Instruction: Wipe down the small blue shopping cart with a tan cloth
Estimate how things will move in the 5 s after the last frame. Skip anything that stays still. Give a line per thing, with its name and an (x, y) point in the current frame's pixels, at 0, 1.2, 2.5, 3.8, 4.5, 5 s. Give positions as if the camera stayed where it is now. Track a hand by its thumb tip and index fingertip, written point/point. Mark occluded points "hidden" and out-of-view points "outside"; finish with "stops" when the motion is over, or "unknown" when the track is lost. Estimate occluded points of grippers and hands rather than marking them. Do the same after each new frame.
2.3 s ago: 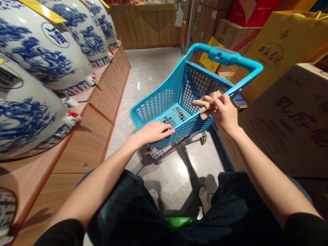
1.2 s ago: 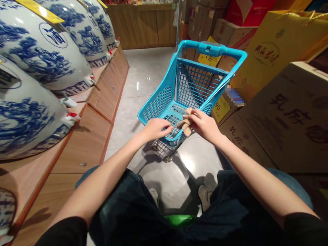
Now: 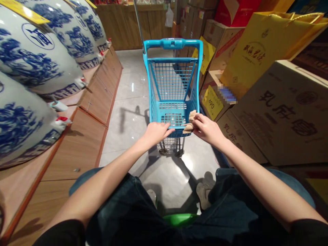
small blue shopping cart: (172, 92) (162, 93) stops
tan cloth: (191, 122) (194, 120) (177, 128) stops
left hand: (173, 130)/(167, 128) (172, 132)/(173, 128) (173, 132)/(172, 129) (174, 132)/(172, 130) stops
right hand: (194, 128)/(192, 126) (196, 121)/(195, 119) (182, 137)/(175, 126) (180, 132)/(176, 127) (184, 132)/(178, 125) (181, 132)/(180, 133)

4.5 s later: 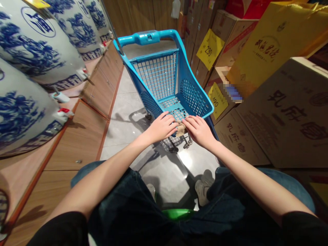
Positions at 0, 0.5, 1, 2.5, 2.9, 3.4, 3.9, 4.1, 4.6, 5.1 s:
tan cloth: (181, 128) (180, 126) (180, 121) (193, 124) (191, 125) (182, 127) (187, 126) (192, 125) (189, 125) (188, 126)
right hand: (186, 129)/(180, 122) (184, 129)/(182, 131) (184, 132)/(179, 126) (195, 126)/(189, 120) (194, 127)/(189, 122) (189, 129)/(181, 124) (190, 128)/(186, 124) (194, 125)/(190, 121) (190, 126)/(188, 123) (189, 126)/(188, 123)

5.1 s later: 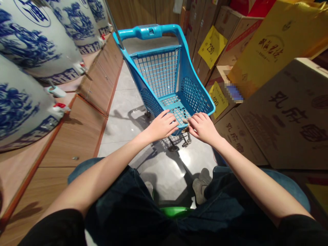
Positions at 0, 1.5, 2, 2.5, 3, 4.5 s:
tan cloth: (188, 124) (189, 125) (190, 125) (184, 126) (197, 119) (184, 126)
right hand: (189, 125)/(188, 122) (187, 126)/(190, 126) (189, 126)/(190, 125) (187, 127)/(186, 127) (198, 121)/(197, 121) (187, 127)/(183, 126)

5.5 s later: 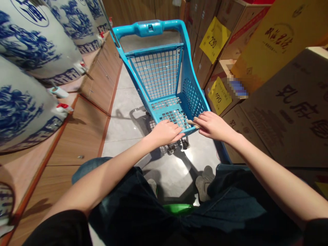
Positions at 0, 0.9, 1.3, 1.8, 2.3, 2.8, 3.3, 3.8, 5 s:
small blue shopping cart: (163, 87) (164, 84) (164, 84) (163, 83) (163, 84) (163, 84) (163, 83) (163, 83) (167, 81)
tan cloth: (194, 124) (190, 120) (187, 121) (189, 120) (193, 117) (196, 113) (194, 114) (194, 115) (201, 112)
left hand: (184, 134)/(176, 133) (179, 131)/(174, 130) (178, 131)/(174, 130) (179, 131)/(174, 129) (179, 130)/(175, 129) (179, 130)/(175, 129) (179, 130)/(175, 129) (179, 130)/(175, 129) (172, 120)/(174, 116)
right hand: (197, 128)/(193, 124) (202, 123)/(190, 119) (200, 127)/(186, 121) (201, 125)/(188, 119) (203, 123)/(190, 117) (208, 119)/(194, 113) (205, 124)/(192, 113) (203, 121)/(193, 113) (206, 115)/(198, 112)

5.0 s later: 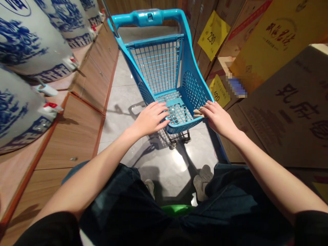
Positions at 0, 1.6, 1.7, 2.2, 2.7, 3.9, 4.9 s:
small blue shopping cart: (164, 80) (168, 90) (165, 91) (161, 92) stops
tan cloth: (199, 113) (215, 114) (210, 119) (219, 106) hidden (199, 105) (203, 104)
left hand: (169, 121)/(171, 117) (153, 101)/(153, 95) (152, 103)/(151, 98) (163, 108)/(153, 105) (162, 105)/(155, 104) (164, 109)/(168, 105) (161, 110)/(167, 105)
right hand: (204, 116)/(196, 112) (221, 120)/(213, 114) (218, 123)/(209, 116) (226, 109)/(217, 104) unknown

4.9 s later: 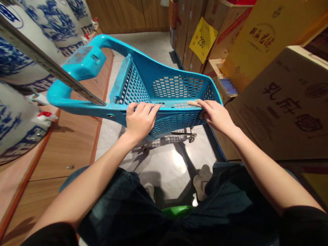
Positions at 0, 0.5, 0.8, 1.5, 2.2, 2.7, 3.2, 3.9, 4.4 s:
tan cloth: (196, 105) (198, 103) (191, 103) (198, 108) (197, 108) (203, 109) (206, 111) stops
right hand: (203, 113)/(196, 103) (202, 112)/(196, 102) (199, 114)/(192, 103) (202, 110)/(196, 104) (202, 111)/(195, 103) (206, 109)/(201, 105) stops

